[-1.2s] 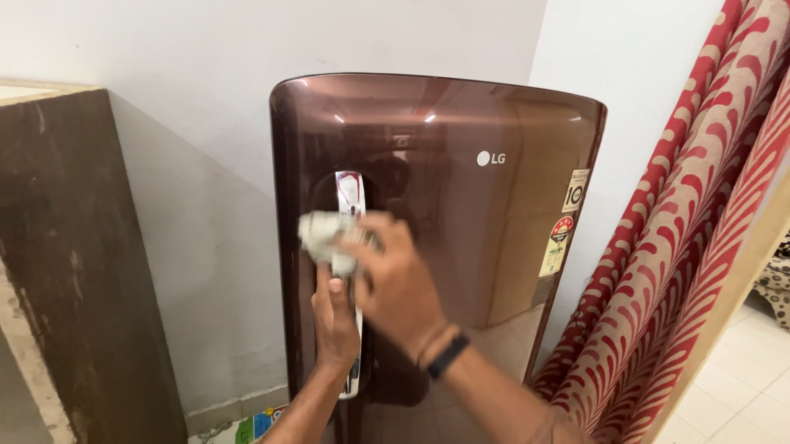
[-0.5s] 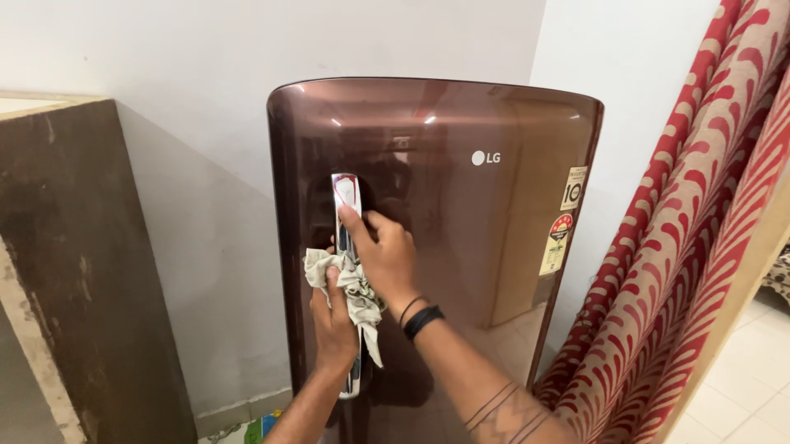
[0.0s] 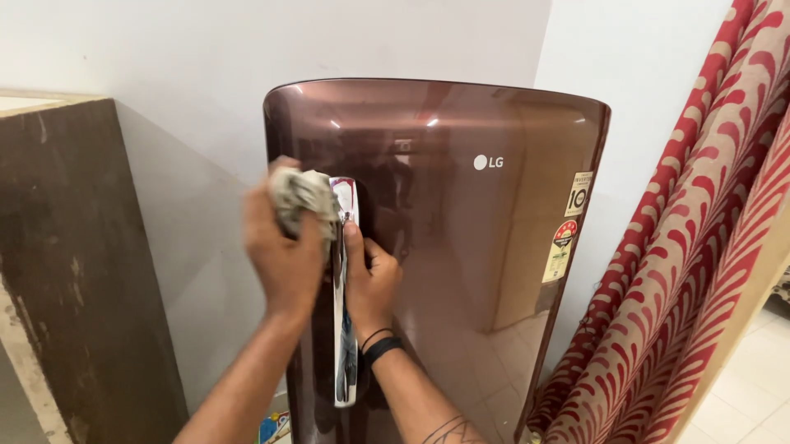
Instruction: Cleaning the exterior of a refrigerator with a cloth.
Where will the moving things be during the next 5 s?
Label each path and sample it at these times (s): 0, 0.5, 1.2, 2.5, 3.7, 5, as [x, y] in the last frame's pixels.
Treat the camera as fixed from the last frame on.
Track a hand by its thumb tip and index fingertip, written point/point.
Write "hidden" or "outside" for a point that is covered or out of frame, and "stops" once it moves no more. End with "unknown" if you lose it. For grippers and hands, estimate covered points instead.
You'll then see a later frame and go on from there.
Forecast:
off-white cleaning cloth: [304, 202] [316, 218] [305, 173] [321, 65] [345, 268] [369, 235]
left hand: [307, 205]/[280, 168] [334, 246]/[329, 212] [298, 187]/[302, 132] [331, 74]/[315, 43] [365, 289]/[360, 249] [334, 269]/[326, 249]
right hand: [350, 226]/[344, 259] [356, 241]/[339, 267] [352, 247]/[329, 271] [350, 253]/[331, 281] [349, 287]/[343, 268] [397, 218]/[410, 198]

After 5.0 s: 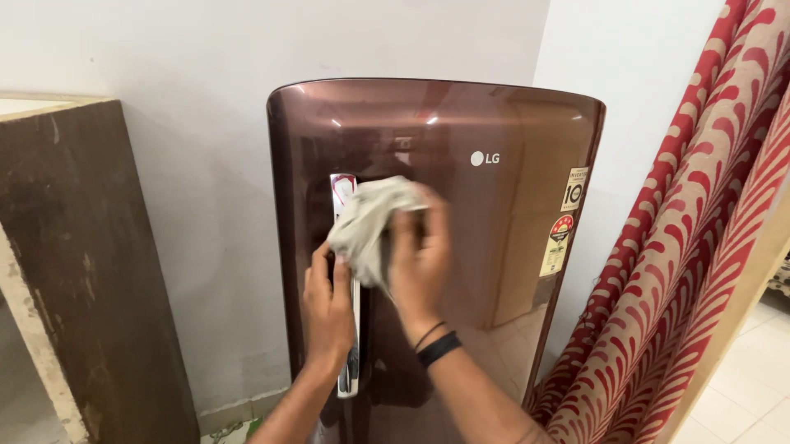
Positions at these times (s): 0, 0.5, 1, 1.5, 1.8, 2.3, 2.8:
off-white cleaning cloth: [373, 224] [354, 251] [369, 235] [503, 188] [496, 173] [471, 211] [563, 161]
left hand: [341, 259]/[332, 241] [343, 289]/[350, 280] [347, 286]/[364, 305] [346, 284]/[361, 308] [343, 284]/[359, 309] [341, 284]/[363, 304] [349, 209]/[368, 241]
right hand: [399, 208]/[411, 190] [350, 263]/[366, 233] [349, 248]/[327, 236] [481, 200]/[504, 156] [478, 173]/[510, 139] [464, 233]/[452, 199] [554, 154]/[578, 130]

